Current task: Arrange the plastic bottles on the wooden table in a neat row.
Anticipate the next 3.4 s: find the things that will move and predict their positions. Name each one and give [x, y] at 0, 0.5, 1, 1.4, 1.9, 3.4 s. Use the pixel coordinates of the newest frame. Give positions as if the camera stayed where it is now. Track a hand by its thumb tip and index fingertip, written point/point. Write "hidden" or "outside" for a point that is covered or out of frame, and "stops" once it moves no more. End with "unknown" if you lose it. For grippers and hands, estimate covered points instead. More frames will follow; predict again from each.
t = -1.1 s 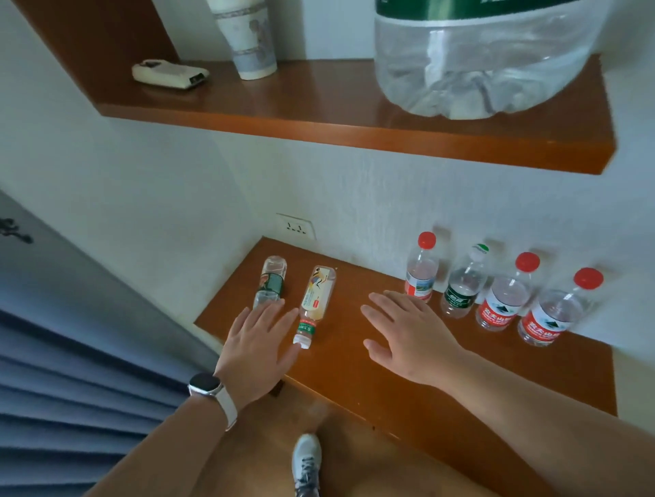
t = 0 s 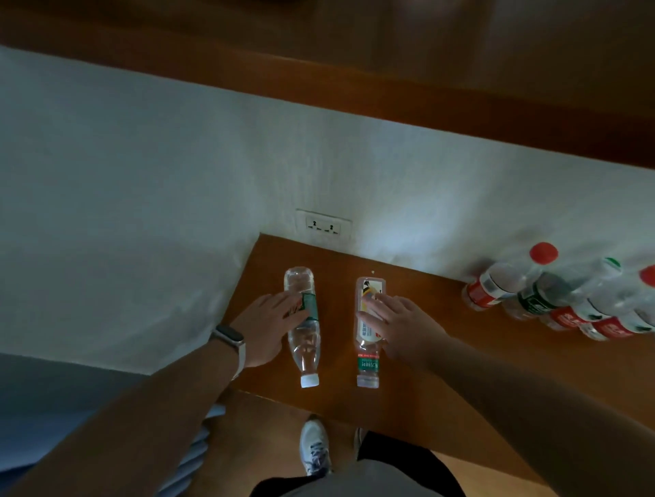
clear water bottle with green label: [303, 323] [303, 323] [305, 319] [347, 288] [400, 251] [404, 254]
square tea bottle with cream label: [369, 328] [369, 324] [397, 323] [431, 295] [447, 267] [447, 271]
left hand: [282, 331]/[310, 302] [295, 327]/[323, 311] [296, 345]/[310, 314] [352, 309]/[341, 286] [414, 265]/[399, 248] [416, 282]/[397, 255]
right hand: [380, 337]/[356, 305] [377, 338]/[362, 314] [400, 338]/[403, 300] [418, 313]/[445, 289] [429, 276]/[459, 270] [429, 293]/[457, 283]

